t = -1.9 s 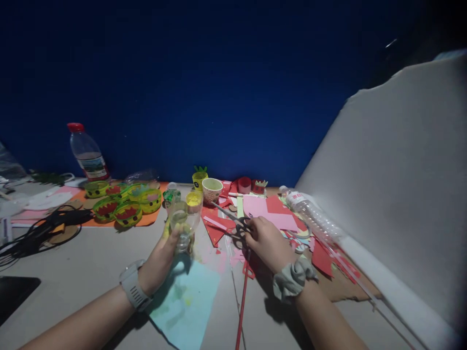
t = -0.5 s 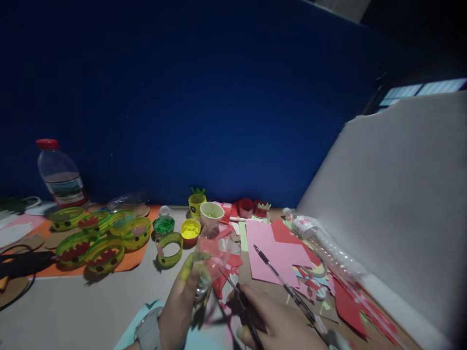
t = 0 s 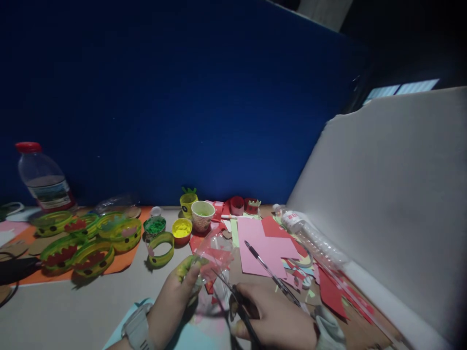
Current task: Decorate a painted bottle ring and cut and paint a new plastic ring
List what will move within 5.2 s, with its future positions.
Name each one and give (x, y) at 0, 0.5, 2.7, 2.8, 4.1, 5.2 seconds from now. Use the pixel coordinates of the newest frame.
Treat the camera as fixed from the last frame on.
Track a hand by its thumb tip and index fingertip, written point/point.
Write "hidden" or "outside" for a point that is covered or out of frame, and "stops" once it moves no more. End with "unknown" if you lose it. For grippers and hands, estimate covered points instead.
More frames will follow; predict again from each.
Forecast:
clear plastic bottle top section: (212, 259) (209, 253) (202, 250) (202, 250) (206, 255) (208, 255)
black-handled scissors: (233, 292) (232, 287) hidden (245, 298) stops
left hand: (200, 257)/(212, 257) (200, 257)/(208, 259) (207, 261)/(204, 268) (206, 262)/(203, 263) (208, 265)/(198, 269) (210, 267)/(199, 267)

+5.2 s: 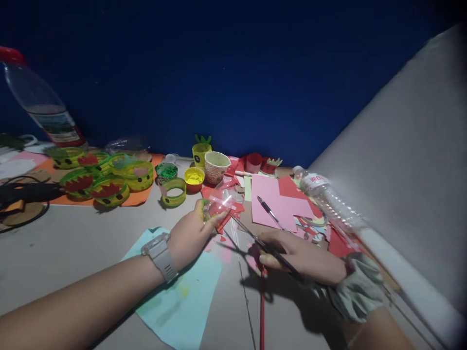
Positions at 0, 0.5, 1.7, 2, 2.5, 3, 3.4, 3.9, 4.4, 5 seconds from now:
clear plastic bottle top section: (220, 201) (222, 200) (214, 196) (214, 193) (216, 189) (216, 187) (209, 186) (237, 216) (226, 206) (219, 223)
black-handled scissors: (257, 240) (255, 236) (255, 234) (256, 235) (248, 231) (250, 233) (251, 232) (305, 207) (269, 221) (262, 219)
left hand: (223, 211)/(210, 211) (223, 211)/(209, 212) (222, 211)/(210, 207) (224, 208)/(215, 210) (217, 203)/(212, 215) (217, 198)/(206, 213) (209, 191)/(201, 216) (231, 223)/(225, 216) (209, 201)/(206, 203) (231, 221)/(231, 208)
right hand: (251, 255)/(265, 261) (256, 251)/(265, 266) (255, 250)/(261, 258) (252, 256)/(256, 262) (241, 249)/(251, 248) (243, 247)/(261, 253) (247, 240)/(257, 248) (263, 219)/(262, 204) (245, 227)/(247, 229) (254, 243)/(239, 246)

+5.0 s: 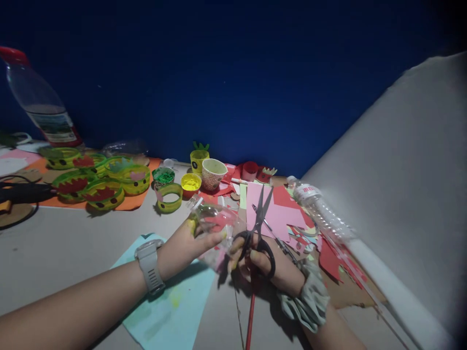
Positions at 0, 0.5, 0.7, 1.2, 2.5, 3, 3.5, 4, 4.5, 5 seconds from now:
clear plastic bottle top section: (215, 231) (207, 230) (214, 232) (224, 229) (212, 214) (228, 209) (221, 215) (223, 220) (225, 223) (214, 205)
black-handled scissors: (258, 228) (256, 224) (255, 226) (250, 234) (243, 235) (246, 228) (239, 232) (243, 231) stops
left hand: (227, 229)/(227, 216) (203, 210)/(212, 211) (219, 226)/(222, 209) (236, 264)/(229, 221) (215, 213)/(217, 202) (216, 212)/(225, 213) (210, 209)/(226, 208) (227, 231)/(222, 205) (230, 246)/(226, 215) (220, 219)/(215, 207)
right hand: (249, 253)/(234, 255) (253, 232)/(228, 240) (241, 246)/(231, 230) (225, 253)/(232, 235) (232, 252)/(246, 254) (232, 240)/(233, 237) (228, 246)/(241, 248) (232, 244)/(242, 244) (233, 249)/(239, 241) (226, 254)/(233, 241)

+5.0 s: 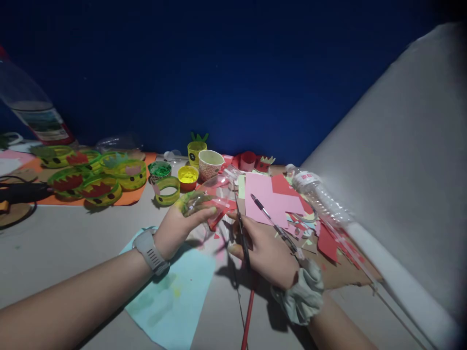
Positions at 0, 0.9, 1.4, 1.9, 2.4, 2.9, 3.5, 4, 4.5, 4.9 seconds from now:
clear plastic bottle top section: (210, 195) (208, 199) (217, 208) (205, 198) (195, 188) (191, 188) (199, 196) (198, 199) (204, 201) (204, 205)
black-handled scissors: (240, 222) (232, 234) (237, 239) (233, 234) (235, 230) (228, 231) (232, 238) (234, 244) (242, 232) (227, 247)
left hand: (216, 209)/(212, 198) (202, 198)/(203, 225) (219, 213)/(207, 227) (202, 196)/(201, 220) (176, 185)/(192, 201) (200, 194)/(192, 188) (202, 197)/(188, 186) (207, 197)/(191, 194) (205, 193)/(195, 194) (206, 199)/(196, 190)
right hand: (223, 243)/(231, 230) (222, 259)/(235, 253) (226, 266)/(231, 249) (219, 255)/(234, 255) (227, 240)/(241, 251) (220, 255)/(230, 247) (227, 264)/(238, 257) (233, 247)/(238, 276) (238, 231)/(239, 264) (229, 245)/(231, 295)

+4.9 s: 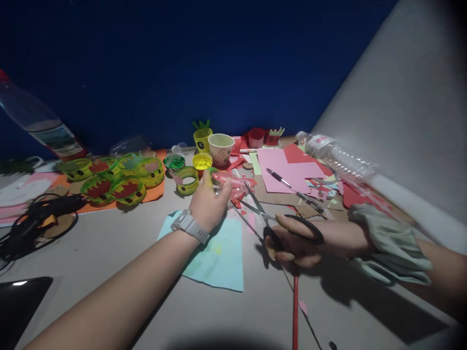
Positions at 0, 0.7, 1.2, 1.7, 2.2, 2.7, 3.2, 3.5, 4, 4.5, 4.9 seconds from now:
clear plastic bottle top section: (228, 186) (234, 187) (233, 187) (229, 183) (236, 187) (239, 186) (240, 187) (243, 185) (242, 183) (239, 182) (258, 201)
black-handled scissors: (264, 216) (268, 209) (258, 204) (264, 201) (278, 199) (273, 209) (280, 208) (282, 205) (288, 198) (287, 199) (288, 177)
left hand: (229, 178)/(216, 173) (234, 181)/(223, 180) (232, 181)/(221, 181) (240, 181)/(212, 174) (243, 184)/(227, 176) (239, 180)/(227, 190) (247, 186)/(242, 196) (246, 184)/(240, 206) (247, 190)/(242, 208) (249, 193)/(242, 197) (259, 201)/(251, 207)
right hand: (268, 212)/(277, 258) (273, 198)/(290, 252) (259, 194)/(278, 241) (267, 192)/(285, 241) (281, 195)/(288, 240) (279, 207)/(280, 250) (285, 202)/(291, 249) (287, 200)/(292, 244) (289, 188)/(308, 232) (286, 205)/(296, 230) (275, 188)/(275, 186)

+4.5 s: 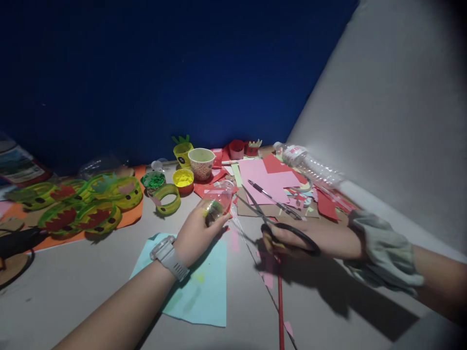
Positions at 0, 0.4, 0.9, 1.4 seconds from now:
clear plastic bottle top section: (219, 201) (239, 221) (211, 214) (220, 201)
black-handled scissors: (265, 220) (266, 194) (254, 209) (266, 236)
left hand: (230, 212)/(224, 216) (239, 222)/(232, 227) (229, 207)/(228, 200) (232, 210)/(221, 207)
right hand: (262, 229)/(276, 250) (254, 207)/(255, 202) (224, 216)/(227, 206) (259, 258)/(273, 253)

